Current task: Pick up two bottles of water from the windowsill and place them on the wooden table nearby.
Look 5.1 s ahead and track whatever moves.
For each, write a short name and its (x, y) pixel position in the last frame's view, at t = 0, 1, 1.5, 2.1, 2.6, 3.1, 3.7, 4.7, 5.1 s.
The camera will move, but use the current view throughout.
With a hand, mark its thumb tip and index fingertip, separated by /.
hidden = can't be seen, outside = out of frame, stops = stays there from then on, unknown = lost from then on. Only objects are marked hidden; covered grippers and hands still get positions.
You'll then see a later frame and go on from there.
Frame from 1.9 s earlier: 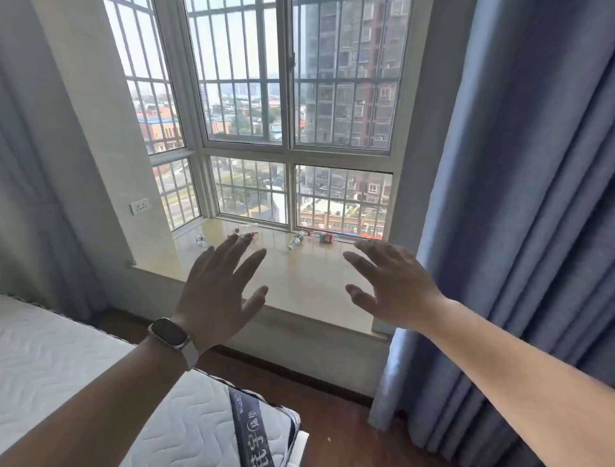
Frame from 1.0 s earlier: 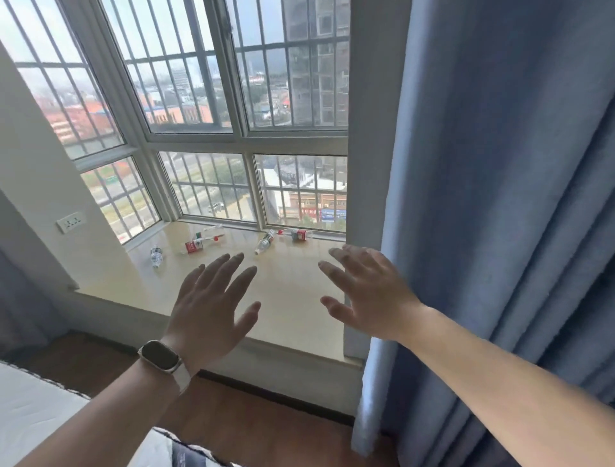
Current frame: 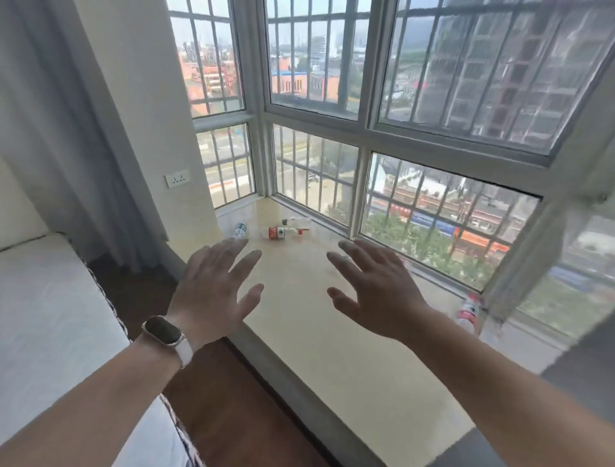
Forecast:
left hand: (257, 286)/(253, 258) (171, 241)/(165, 228) (192, 200)/(188, 191) (175, 186)/(176, 178) (161, 181)/(165, 175) (190, 181)/(196, 178) (222, 185)/(228, 184) (232, 230)/(243, 231) (227, 238)/(241, 237)
right hand: (334, 291)/(336, 259) (236, 232)/(235, 214) (236, 200)/(236, 189) (219, 195)/(224, 187) (196, 185)/(207, 180) (217, 184)/(227, 181) (245, 186)/(254, 186) (268, 220)/(280, 222) (271, 227)/(285, 237)

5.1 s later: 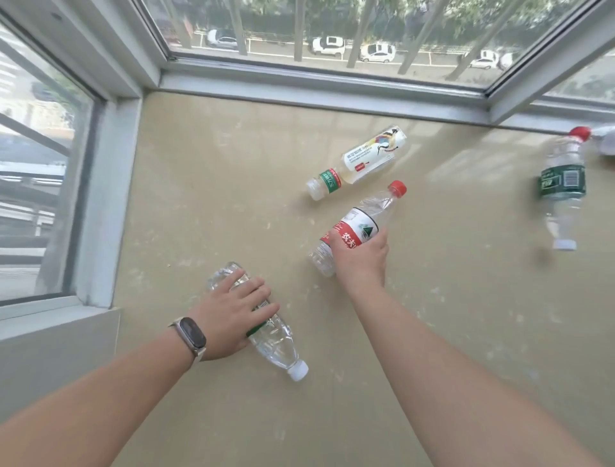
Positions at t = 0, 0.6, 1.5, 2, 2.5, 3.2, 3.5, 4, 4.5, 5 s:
green-label water bottle with white cap: (258, 323) (260, 321) (325, 313) outside hidden hidden hidden hidden hidden hidden
red-label water bottle with red cap: (357, 227) (368, 236) (517, 324) hidden hidden hidden hidden hidden hidden hidden
left hand: (237, 343)/(266, 308) (249, 349)/(260, 312) (382, 424)/(335, 326) unknown
right hand: (334, 231)/(384, 229) (349, 243)/(380, 239) (471, 347)/(510, 301) unknown

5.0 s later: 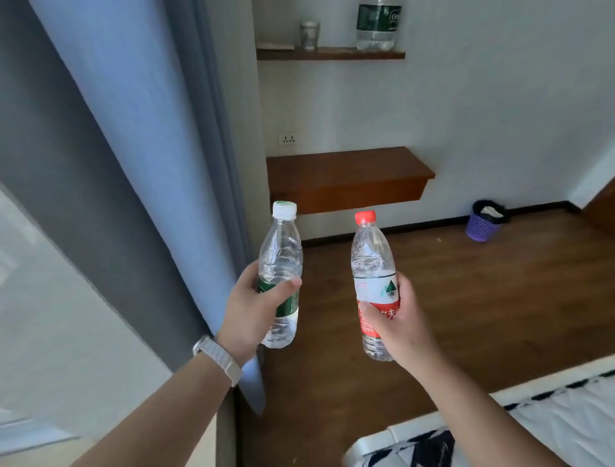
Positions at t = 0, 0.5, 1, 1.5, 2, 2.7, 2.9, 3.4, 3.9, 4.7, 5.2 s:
green-label water bottle with white cap: (281, 275) (286, 214) (309, 172) (332, 144) (338, 133) (319, 125) (319, 125) (325, 122) (310, 130) (306, 143) (306, 141)
red-label water bottle with red cap: (375, 287) (367, 229) (375, 188) (388, 166) (388, 147) (362, 132) (358, 132) (355, 130) (339, 133) (327, 144) (324, 146)
left hand: (297, 280)/(286, 266) (294, 204)/(286, 195) (321, 159)/(311, 152) (346, 130)/(339, 126) (347, 120)/(344, 116) (328, 111)/(322, 110) (330, 112)/(323, 110) (339, 111)/(331, 109) (323, 119)/(312, 117) (316, 134)/(305, 131) (317, 134)/(305, 131)
right hand: (358, 307)/(377, 275) (344, 232)/(360, 209) (359, 181)/(377, 164) (377, 153)/(394, 142) (375, 133)/(387, 125) (352, 120)/(361, 114) (353, 120)/(361, 113) (356, 120)/(361, 111) (340, 123)/(343, 117) (325, 139)/(330, 131) (320, 139)/(327, 132)

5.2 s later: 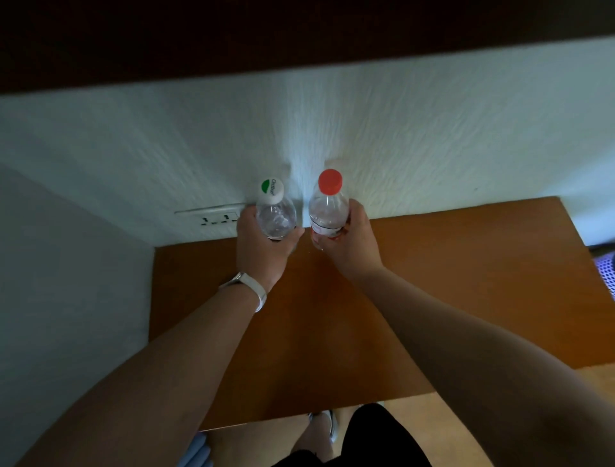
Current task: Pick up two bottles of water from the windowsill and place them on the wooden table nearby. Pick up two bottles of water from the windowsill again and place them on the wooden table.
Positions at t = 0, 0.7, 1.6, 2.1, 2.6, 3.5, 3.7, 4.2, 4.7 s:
left hand: (302, 227)/(265, 203) (281, 260)/(265, 232) (353, 410)/(303, 358) outside unknown
right hand: (313, 236)/(338, 203) (350, 243)/(357, 222) (410, 377)/(364, 313) outside unknown

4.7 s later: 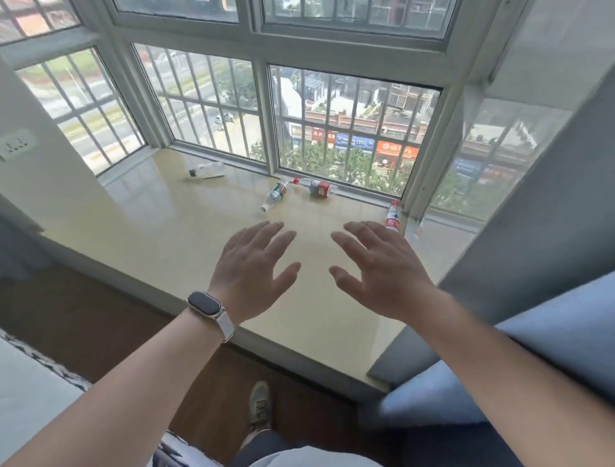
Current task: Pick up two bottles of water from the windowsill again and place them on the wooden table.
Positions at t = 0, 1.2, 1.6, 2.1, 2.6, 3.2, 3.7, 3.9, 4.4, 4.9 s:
red-label water bottle with red cap: (316, 187) (316, 187) (316, 187) (316, 187) (316, 187) (316, 187) (315, 184) (316, 188) (335, 203) (334, 204)
red-label water bottle with red cap: (393, 216) (393, 216) (393, 216) (393, 216) (393, 216) (393, 216) (395, 218) (396, 222) (389, 227) (380, 227)
left hand: (295, 264)/(288, 236) (228, 165)/(237, 156) (264, 156)/(269, 148) (292, 145)/(295, 138) (321, 159)/(324, 157) (327, 193)/(327, 188) (326, 193)/(329, 178) (326, 196)/(328, 185) (335, 208)/(343, 202) (329, 196)/(327, 191)
right hand: (335, 267)/(340, 237) (253, 165)/(273, 159) (291, 162)/(306, 153) (327, 159)/(339, 147) (351, 164)/(364, 166) (373, 210)/(382, 208) (380, 218)/(396, 212) (382, 221)/(400, 216) (377, 226)/(394, 224) (369, 224)/(386, 224)

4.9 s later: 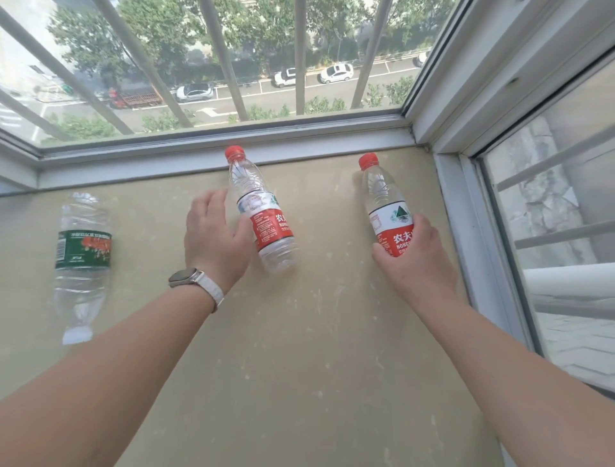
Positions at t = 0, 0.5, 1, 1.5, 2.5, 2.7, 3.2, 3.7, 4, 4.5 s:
red-label water bottle with red cap: (260, 209) (286, 208) (295, 197) (241, 284) hidden hidden hidden hidden hidden hidden
red-label water bottle with red cap: (389, 216) (388, 213) (399, 218) (450, 269) hidden hidden hidden hidden hidden hidden
left hand: (241, 214)/(224, 192) (306, 208)/(284, 212) (319, 213)/(295, 198) (290, 372)/(231, 299) unknown
right hand: (378, 244)/(415, 217) (380, 234)/(410, 221) (389, 245)/(413, 229) (436, 352)/(496, 310) unknown

